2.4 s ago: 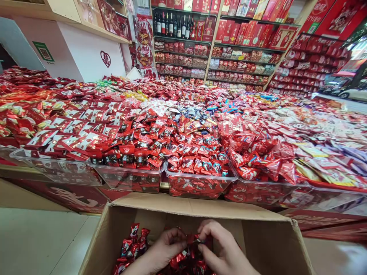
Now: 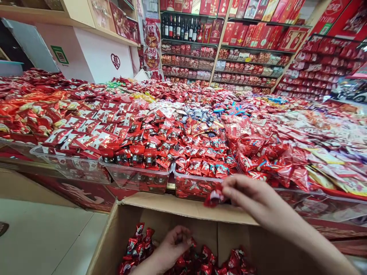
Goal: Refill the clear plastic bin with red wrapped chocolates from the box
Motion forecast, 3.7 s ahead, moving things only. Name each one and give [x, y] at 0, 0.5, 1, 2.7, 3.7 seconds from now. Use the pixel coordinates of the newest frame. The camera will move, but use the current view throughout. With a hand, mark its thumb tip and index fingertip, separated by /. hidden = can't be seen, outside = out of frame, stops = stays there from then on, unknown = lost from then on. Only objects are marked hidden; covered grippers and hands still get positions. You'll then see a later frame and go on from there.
red and white wrapped chocolate: [215, 197] [191, 152] [190, 151] [196, 143] hidden
right hand: [223, 190]/[222, 196] [191, 152]/[193, 156] [191, 151]/[190, 153] [197, 146]/[194, 147] [200, 236]/[191, 240]

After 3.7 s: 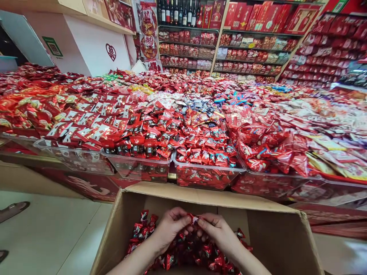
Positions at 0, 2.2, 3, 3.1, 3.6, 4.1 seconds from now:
red and white wrapped chocolate: hidden [184, 225] [195, 220] [195, 220] [193, 221] [196, 236]
left hand: [191, 218]/[189, 220] [188, 234]/[188, 227] [190, 214]/[193, 214] [192, 217]/[193, 213] [194, 225]/[191, 215] [184, 213]/[187, 214]
right hand: [199, 220]/[192, 223] [195, 240]/[189, 220] [201, 218]/[199, 216] [201, 218]/[199, 215] [199, 218]/[199, 216] [206, 227]/[202, 230]

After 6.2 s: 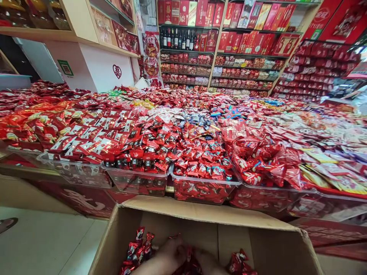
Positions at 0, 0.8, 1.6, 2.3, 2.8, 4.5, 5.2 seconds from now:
red and teal wrapped chocolate: hidden [190, 236] [228, 173] [226, 168] [228, 172] [228, 172] hidden
left hand: [186, 254]/[188, 253] [188, 232]/[189, 235] [189, 242]/[190, 242] [193, 249]/[193, 248] [194, 254]/[194, 252] [183, 251]/[182, 253] [195, 246]/[195, 236]

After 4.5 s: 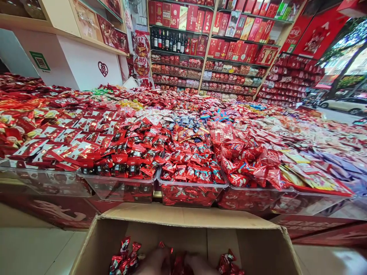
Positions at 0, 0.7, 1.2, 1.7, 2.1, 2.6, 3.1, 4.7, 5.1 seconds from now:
red and teal wrapped chocolate: hidden [184, 243] [183, 248] [183, 249] [198, 233] [210, 153] [208, 151] hidden hidden
left hand: [171, 261]/[170, 264] [183, 255]/[184, 244] [177, 255]/[179, 253] [178, 250]/[176, 247] [177, 246]/[176, 248] [180, 262]/[180, 257] [182, 268]/[181, 261] outside [177, 251]/[180, 245]
right hand: [186, 273]/[181, 268] [182, 257]/[182, 249] [186, 252]/[186, 240] [186, 249]/[187, 244] [210, 220]/[197, 221] [215, 152]/[210, 154] [208, 150]/[206, 153] outside/[181, 263] [188, 243]/[188, 244]

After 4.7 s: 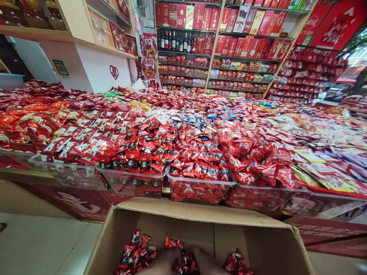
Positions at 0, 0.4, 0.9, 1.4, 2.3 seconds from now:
red and teal wrapped chocolate: hidden [198, 232] [190, 246] [201, 264] hidden
left hand: outside/[182, 270] [185, 244]/[187, 238] [188, 241]/[187, 239] [184, 241]/[184, 243] [179, 264]/[184, 262]
right hand: outside/[189, 256] [196, 237]/[195, 238] [193, 244]/[192, 237] [214, 255]/[210, 256] unknown

